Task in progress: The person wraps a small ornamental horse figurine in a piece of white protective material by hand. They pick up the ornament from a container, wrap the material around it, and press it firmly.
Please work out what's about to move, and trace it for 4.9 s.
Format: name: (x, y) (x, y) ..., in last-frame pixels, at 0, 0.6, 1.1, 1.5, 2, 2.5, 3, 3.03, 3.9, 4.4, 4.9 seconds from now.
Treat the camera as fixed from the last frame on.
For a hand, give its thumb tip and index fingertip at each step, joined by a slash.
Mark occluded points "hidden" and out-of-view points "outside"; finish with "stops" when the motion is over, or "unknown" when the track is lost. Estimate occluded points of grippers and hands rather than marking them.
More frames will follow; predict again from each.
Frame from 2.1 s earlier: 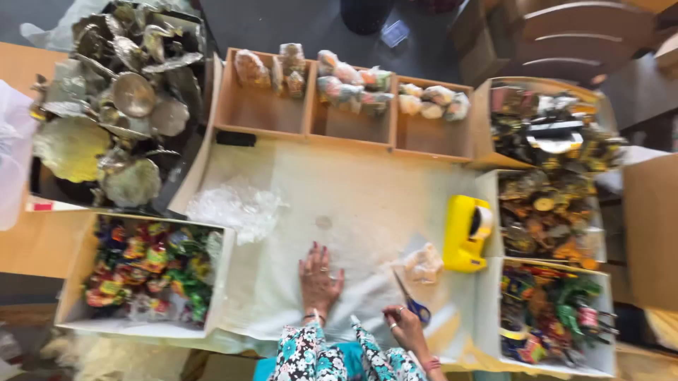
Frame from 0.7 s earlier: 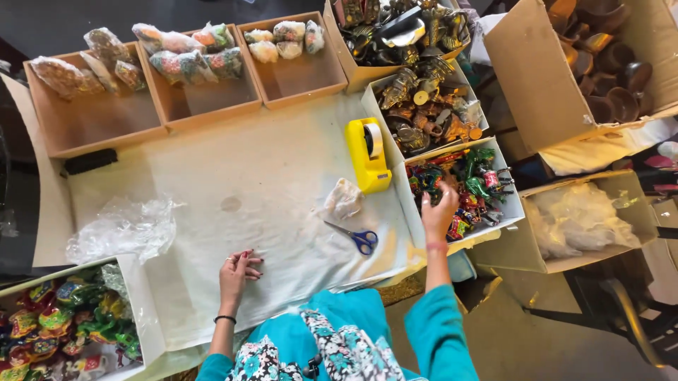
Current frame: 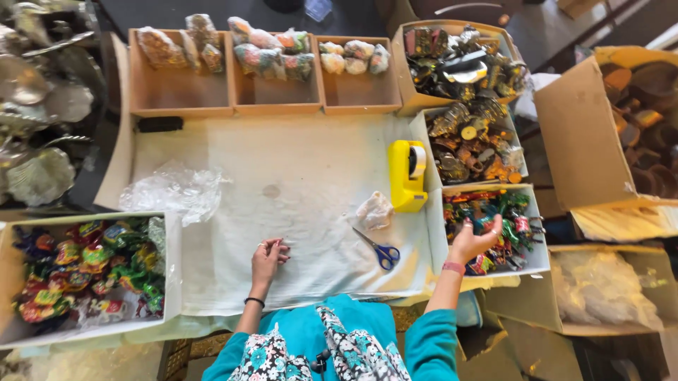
teal and red painted horse figurine: (482, 225) (336, 228) (325, 235) (309, 199) (295, 175) (297, 201) (301, 202) (296, 194) (305, 196) (313, 200) (297, 192)
small white cloth: (373, 212) (373, 212) (373, 212) (359, 194) (374, 181) (302, 177) (301, 179) (298, 178) (311, 174) (330, 179) (311, 173)
left hand: (277, 241)/(281, 240) (293, 241)/(292, 243) (314, 241)/(318, 232) (301, 198)/(306, 191) (273, 168)/(289, 161) (284, 190)/(294, 183) (288, 188)/(297, 180) (285, 185)/(295, 177) (289, 181)/(304, 185) (327, 193)/(306, 189) (299, 180)/(282, 173)
right hand: (464, 220)/(494, 213) (345, 238)/(351, 218) (343, 230)/(340, 220) (356, 197)/(343, 191) (378, 187)/(376, 177) (298, 190)/(292, 176) (305, 186)/(301, 163) (303, 190)/(300, 165) (324, 175)/(315, 165) (344, 175)/(331, 180) (320, 176)/(314, 166)

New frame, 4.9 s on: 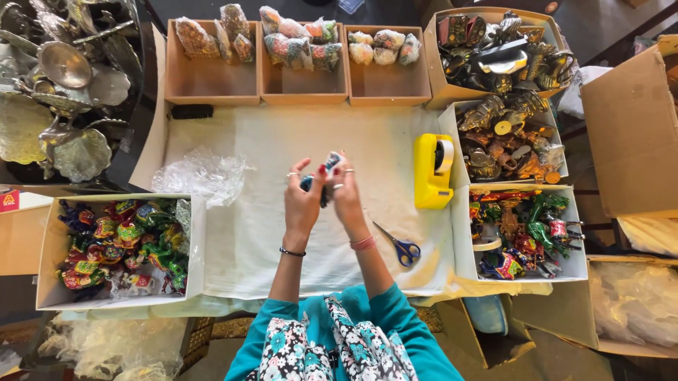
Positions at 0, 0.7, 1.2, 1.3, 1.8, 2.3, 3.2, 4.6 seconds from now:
teal and red painted horse figurine: (319, 180) (321, 181) (317, 172) (322, 180) (331, 177) (333, 177) (338, 177) (314, 180)
small white cloth: (335, 166) (333, 167) (330, 166) (337, 168) (342, 174) (341, 174) (349, 175) (352, 178)
left hand: (321, 168)/(306, 160) (317, 179)/(319, 174) (313, 172)/(314, 171) (322, 182)/(322, 172) (328, 181)/(327, 174) (328, 175)/(327, 172) (339, 185)/(333, 173) (292, 174)/(311, 172)
right hand: (343, 167)/(338, 156) (332, 168)/(337, 154) (327, 171)/(339, 155) (333, 169)/(337, 154) (348, 165)/(336, 157) (350, 168)/(336, 161) (365, 163)/(351, 153) (364, 175)/(360, 166)

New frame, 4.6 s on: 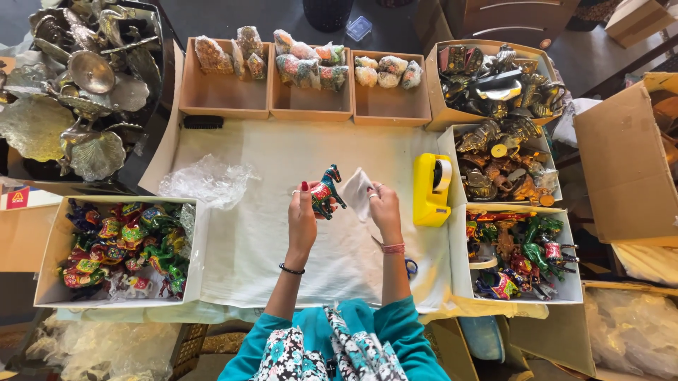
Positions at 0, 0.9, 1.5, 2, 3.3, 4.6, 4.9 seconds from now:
teal and red painted horse figurine: (323, 192) (342, 193) (344, 193) (342, 195) (321, 191) stops
small white cloth: (358, 193) (330, 186) (330, 186) (344, 188) (336, 192) (347, 191) (335, 207)
left hand: (303, 184)/(321, 184) (345, 198)/(340, 186) (352, 202)/(341, 185) (353, 205)/(340, 187) (307, 179)/(318, 198) (298, 180)/(310, 191) (297, 179)/(307, 188)
right hand: (369, 190)/(366, 181) (358, 184)/(343, 182) (360, 186)/(346, 188) (352, 183)/(340, 198) (338, 188)/(335, 196) (359, 179)/(343, 187) (340, 196)/(327, 199)

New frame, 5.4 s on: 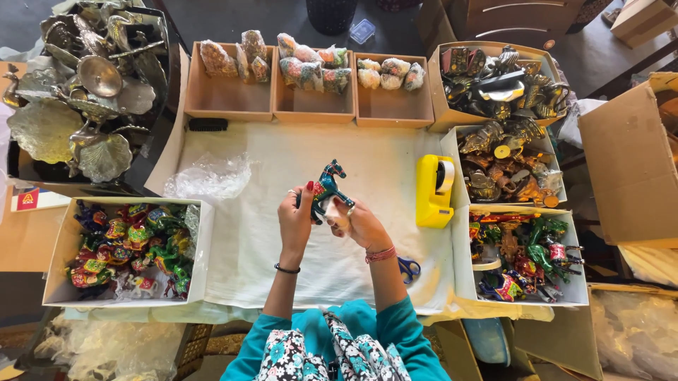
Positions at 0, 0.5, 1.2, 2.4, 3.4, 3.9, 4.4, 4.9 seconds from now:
teal and red painted horse figurine: (322, 190) (315, 186) (322, 205) (317, 205) (328, 209) (336, 208) (338, 189) (326, 199)
small white cloth: (337, 215) (336, 210) (345, 185) (339, 184) (350, 190) (353, 181) (375, 165) (349, 175)
left hand: (309, 185)/(316, 195) (303, 185)/(305, 187) (315, 199)/(316, 202) (308, 194)/(309, 199) (336, 202)/(322, 203) (348, 204)/(330, 201) (343, 196)/(330, 185) (338, 203)/(326, 189)
right hand: (343, 198)/(333, 205) (345, 202)/(335, 207) (367, 185)/(346, 185) (362, 185)/(342, 189) (367, 184)/(351, 202) (369, 184)/(353, 193) (361, 186)/(354, 176) (360, 188)/(374, 160)

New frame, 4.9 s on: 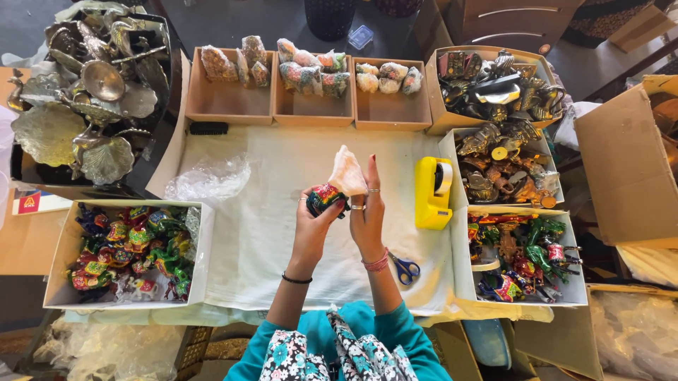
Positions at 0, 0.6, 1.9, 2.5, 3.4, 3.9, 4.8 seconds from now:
teal and red painted horse figurine: (325, 198) (323, 203) (334, 178) (326, 201) (312, 190) (325, 187) (344, 184)
small white cloth: (347, 174) (340, 181) (315, 184) (339, 183) (312, 183) (334, 177) (353, 168)
left hand: (337, 201)/(325, 188) (338, 206)/(321, 188) (324, 203)/(323, 188) (338, 206)/(303, 171) (295, 194)/(303, 184) (303, 200)/(319, 175) (354, 202)/(336, 171)
right hand: (359, 186)/(373, 159) (345, 200)/(334, 179) (311, 214)/(308, 182) (336, 198)/(332, 182) (310, 211)/(310, 181) (320, 213)/(337, 172) (372, 193)/(348, 171)

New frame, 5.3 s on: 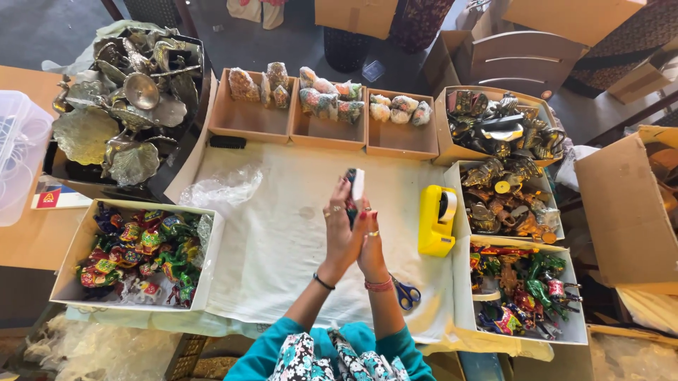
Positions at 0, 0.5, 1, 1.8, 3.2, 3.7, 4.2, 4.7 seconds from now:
teal and red painted horse figurine: (351, 198) (359, 197) (356, 193) (359, 200) (340, 210) (340, 212) (320, 216) (326, 214)
small white cloth: (359, 185) (367, 186) (364, 183) (365, 188) (354, 207) (355, 200) (340, 198) (345, 207)
left hand: (364, 211)/(346, 183) (374, 211)/(354, 180) (368, 207)/(350, 177) (379, 221)/(353, 188) (343, 204)/(328, 187) (332, 204)/(340, 202) (315, 201)/(320, 201) (324, 202)/(326, 205)
right hand: (377, 210)/(354, 191) (385, 209)/(362, 190) (385, 208)/(361, 189) (385, 208)/(355, 193) (362, 204)/(346, 209) (363, 204)/(359, 206) (337, 209)/(341, 202) (353, 205)/(348, 195)

